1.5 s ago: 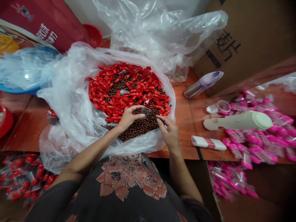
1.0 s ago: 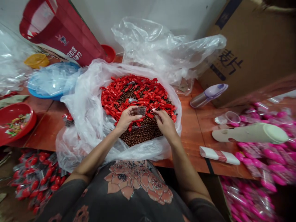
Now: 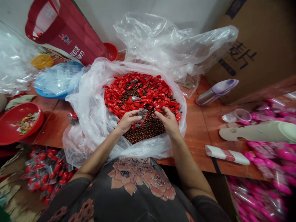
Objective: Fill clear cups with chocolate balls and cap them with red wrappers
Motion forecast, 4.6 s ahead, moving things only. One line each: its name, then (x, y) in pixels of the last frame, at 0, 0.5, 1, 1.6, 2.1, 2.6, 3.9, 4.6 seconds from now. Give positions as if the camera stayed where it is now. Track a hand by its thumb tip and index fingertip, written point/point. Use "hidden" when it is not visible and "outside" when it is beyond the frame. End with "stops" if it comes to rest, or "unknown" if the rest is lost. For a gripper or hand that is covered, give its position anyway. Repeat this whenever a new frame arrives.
clear cup of chocolate balls: (142, 114) (144, 117) (146, 121) (146, 122) (145, 124) (143, 123) hidden hidden
red cap: (159, 110) (159, 113) (150, 115) (149, 117) (146, 118) (145, 116) hidden hidden
left hand: (143, 117)/(145, 111) (144, 119)/(147, 114) (146, 123)/(149, 116) (148, 122)/(150, 114) (146, 119)/(146, 114) (147, 122)/(143, 111) (65, 106)/(65, 103) (140, 103)/(142, 100)
right hand: (156, 112)/(157, 108) (156, 113)/(158, 110) (151, 118)/(152, 113) (154, 120)/(150, 116) (150, 123)/(148, 115) (143, 129)/(145, 111) (143, 107)/(136, 104) (166, 125)/(165, 118)

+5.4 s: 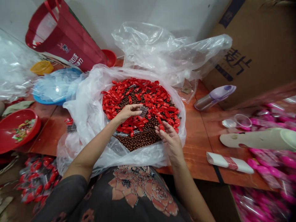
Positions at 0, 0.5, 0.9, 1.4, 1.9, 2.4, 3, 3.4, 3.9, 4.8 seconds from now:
clear cup of chocolate balls: (143, 112) (142, 125) (141, 126) (141, 127) (142, 130) (143, 130) stops
red cap: (161, 125) (156, 122) (161, 126) (158, 129) (152, 127) (153, 125) (153, 126) (154, 124) (157, 122) (147, 127)
left hand: (143, 113)/(144, 106) (142, 129)/(143, 121) (142, 129)/(144, 123) (138, 129)/(142, 124) (141, 132)/(143, 126) (143, 134)/(145, 127) (144, 135)/(146, 128) (143, 133)/(146, 127) (141, 133)/(145, 127) (144, 136)/(146, 126)
right hand: (161, 130)/(162, 123) (153, 127)/(155, 121) (154, 126)/(157, 124) (154, 128)/(160, 128) (155, 128)/(155, 123) (155, 128)/(155, 123) (156, 127)/(154, 123) (156, 127)/(154, 121) (157, 125)/(156, 118) (151, 130)/(146, 124)

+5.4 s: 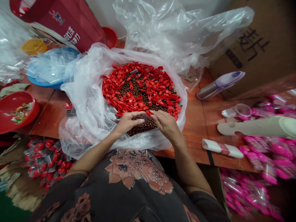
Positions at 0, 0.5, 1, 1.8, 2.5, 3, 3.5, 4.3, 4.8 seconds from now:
clear cup of chocolate balls: (145, 118) (147, 121) (149, 121) (148, 122) (147, 120) (145, 122) (145, 126) (144, 130) (143, 132)
red cap: (148, 113) (149, 115) (151, 117) (150, 117) (148, 115) (146, 117) (147, 123) (145, 134) (143, 136)
left hand: (144, 121)/(147, 113) (146, 118)/(149, 112) (148, 119)/(151, 112) (148, 123)/(152, 112) (145, 119)/(147, 113) (145, 121)/(148, 111) (146, 127)/(150, 112) (149, 142)/(154, 122) (147, 139)/(153, 123)
right hand: (152, 117)/(147, 112) (153, 119)/(148, 112) (155, 122)/(151, 113) (153, 122)/(148, 113) (154, 115)/(154, 113) (151, 121)/(147, 115) (153, 129)/(149, 121) (153, 142)/(148, 135) (148, 139)/(149, 133)

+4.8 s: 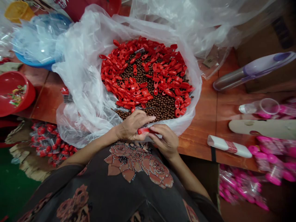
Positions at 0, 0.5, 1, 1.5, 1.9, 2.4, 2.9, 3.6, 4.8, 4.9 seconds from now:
clear cup of chocolate balls: (143, 126) (147, 122) (146, 119) (140, 118) (41, 89) hidden hidden hidden hidden hidden
clear cup of chocolate balls: (139, 51) (139, 51) (139, 51) (139, 51) (139, 51) (139, 51) (137, 55) (133, 61) (140, 110) (139, 110)
red cap: (144, 131) (151, 119) (148, 112) (139, 111) (44, 84) hidden hidden hidden hidden hidden
left hand: (148, 134)/(157, 118) (145, 109)/(157, 107) (146, 120)/(150, 103) (142, 117)/(141, 108) (55, 84)/(44, 79) (68, 56)/(72, 52) (140, 52)/(145, 51) (136, 62)/(137, 62) (138, 111)/(141, 107) (138, 111)/(140, 106)
right hand: (149, 134)/(150, 128) (149, 122)/(153, 110) (141, 125)/(147, 107) (132, 122)/(138, 109) (144, 109)/(145, 99) (139, 89)/(136, 84) (146, 112)/(140, 108) (147, 118)/(141, 114) (152, 100)/(147, 98) (150, 100)/(147, 96)

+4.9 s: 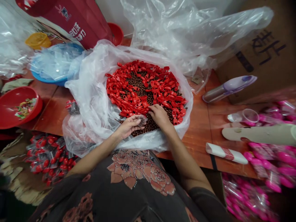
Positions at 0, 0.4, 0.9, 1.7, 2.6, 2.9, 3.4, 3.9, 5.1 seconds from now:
clear cup of chocolate balls: (142, 120) (141, 119) (141, 120) (141, 123) (141, 123) (142, 124) (140, 127) (141, 130) hidden
red cap: hidden (152, 111) (145, 117) (142, 117) (143, 116) (143, 116) (141, 118) (141, 123) hidden
left hand: (141, 120)/(143, 117) (141, 120)/(143, 114) (146, 123)/(148, 118) (142, 120)/(143, 116) (143, 119)/(144, 115) (136, 110)/(146, 111) (140, 114)/(146, 110) (140, 116)/(146, 114) (82, 111)/(76, 104)
right hand: (151, 111)/(148, 108) (151, 112)/(150, 108) (148, 119)/(144, 114) (147, 123)/(146, 111) (141, 127)/(144, 116) (142, 130)/(146, 114) (140, 133)/(145, 114) (138, 134)/(140, 119) (138, 134)/(133, 125)

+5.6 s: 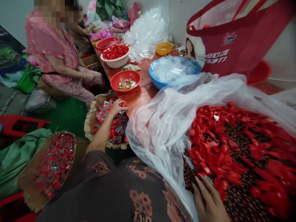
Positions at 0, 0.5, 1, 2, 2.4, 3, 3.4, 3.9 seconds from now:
pile of red caps: (240, 151) (240, 151) (240, 151) (285, 169) outside outside outside (275, 169)
left hand: (126, 108)/(125, 103) (127, 115)/(127, 112) (125, 114)/(127, 112) (210, 119)/(206, 112) (247, 161)/(254, 145) (189, 138)/(193, 136) (190, 142)/(195, 137) (221, 137)/(223, 122)
right hand: (193, 191)/(191, 176) (193, 185)/(192, 174) (201, 187)/(198, 175) (246, 161)/(250, 153) (282, 176)/(284, 162) (213, 194)/(202, 184) (256, 197)/(247, 180) outside

